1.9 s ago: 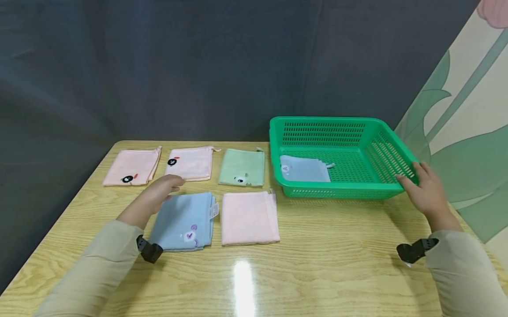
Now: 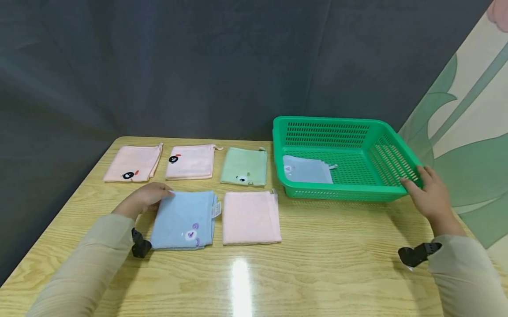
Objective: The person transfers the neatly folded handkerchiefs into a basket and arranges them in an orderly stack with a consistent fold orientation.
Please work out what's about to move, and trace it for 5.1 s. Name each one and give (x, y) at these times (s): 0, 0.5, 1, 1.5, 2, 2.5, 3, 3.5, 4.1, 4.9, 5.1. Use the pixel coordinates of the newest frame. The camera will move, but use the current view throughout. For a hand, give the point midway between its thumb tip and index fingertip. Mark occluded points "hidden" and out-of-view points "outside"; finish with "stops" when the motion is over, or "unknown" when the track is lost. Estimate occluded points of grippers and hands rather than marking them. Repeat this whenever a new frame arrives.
folded blue handkerchief with purple bear: (185, 219) (184, 220) (184, 219) (184, 217) (187, 207) (190, 195) (193, 188) (199, 182) (212, 175) (237, 170) (243, 168)
left hand: (179, 194) (178, 194) (177, 192) (176, 188) (176, 179) (176, 170) (180, 164) (186, 158) (199, 150) (223, 144) (228, 143)

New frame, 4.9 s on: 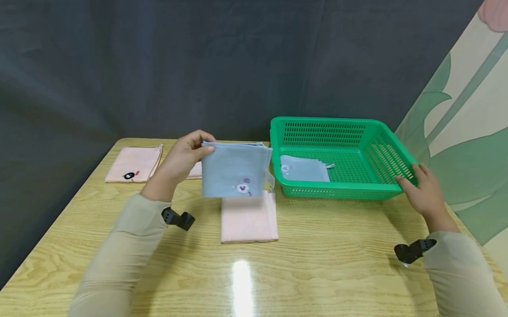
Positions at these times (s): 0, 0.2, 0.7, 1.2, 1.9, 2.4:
folded blue handkerchief with purple bear: (234, 170) (240, 168) (251, 162) (262, 156) (275, 151) (289, 145)
left hand: (220, 145) (225, 143) (234, 136) (246, 130) (260, 123) (274, 117)

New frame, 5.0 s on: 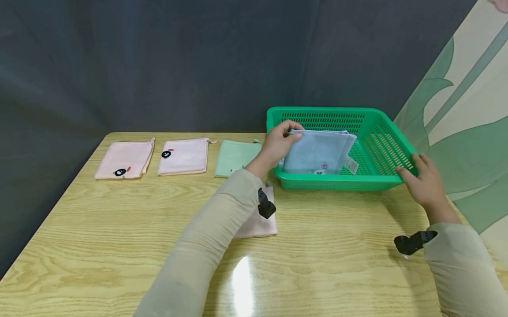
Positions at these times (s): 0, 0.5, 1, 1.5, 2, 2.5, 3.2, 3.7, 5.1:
folded blue handkerchief with purple bear: (316, 152) (318, 155) (313, 154) (310, 158) (304, 160) stops
left hand: (308, 131) (310, 137) (312, 139) (311, 143) (306, 139) (308, 138) (308, 138) (290, 146) (247, 178)

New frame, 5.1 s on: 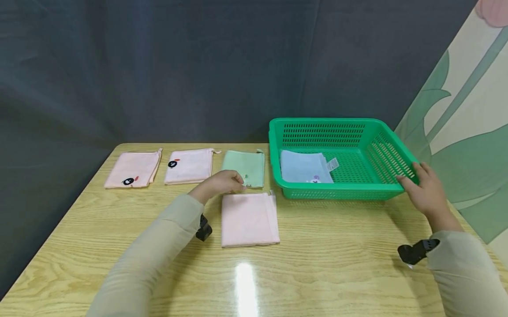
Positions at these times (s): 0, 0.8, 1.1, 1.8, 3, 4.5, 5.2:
folded plain pink handkerchief: (250, 219) (250, 219) (249, 219) (251, 218) (247, 210) (243, 185) (242, 169)
left hand: (250, 186) (235, 194) (238, 197) (244, 195) (243, 184) (236, 163) (234, 147)

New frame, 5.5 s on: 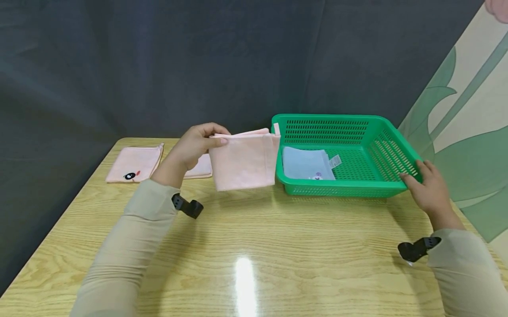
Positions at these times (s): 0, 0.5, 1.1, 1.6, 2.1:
folded plain pink handkerchief: (245, 161) (249, 155) (256, 146) (263, 142) (273, 140)
left hand: (235, 139) (238, 132) (243, 125) (249, 121) (260, 119)

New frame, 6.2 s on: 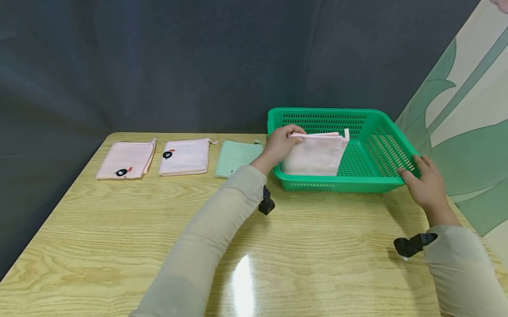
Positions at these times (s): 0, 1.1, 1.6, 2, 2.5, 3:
folded plain pink handkerchief: (314, 154) (307, 157) stops
left hand: (311, 135) (306, 135) (307, 134) (307, 134) (304, 132) (286, 136)

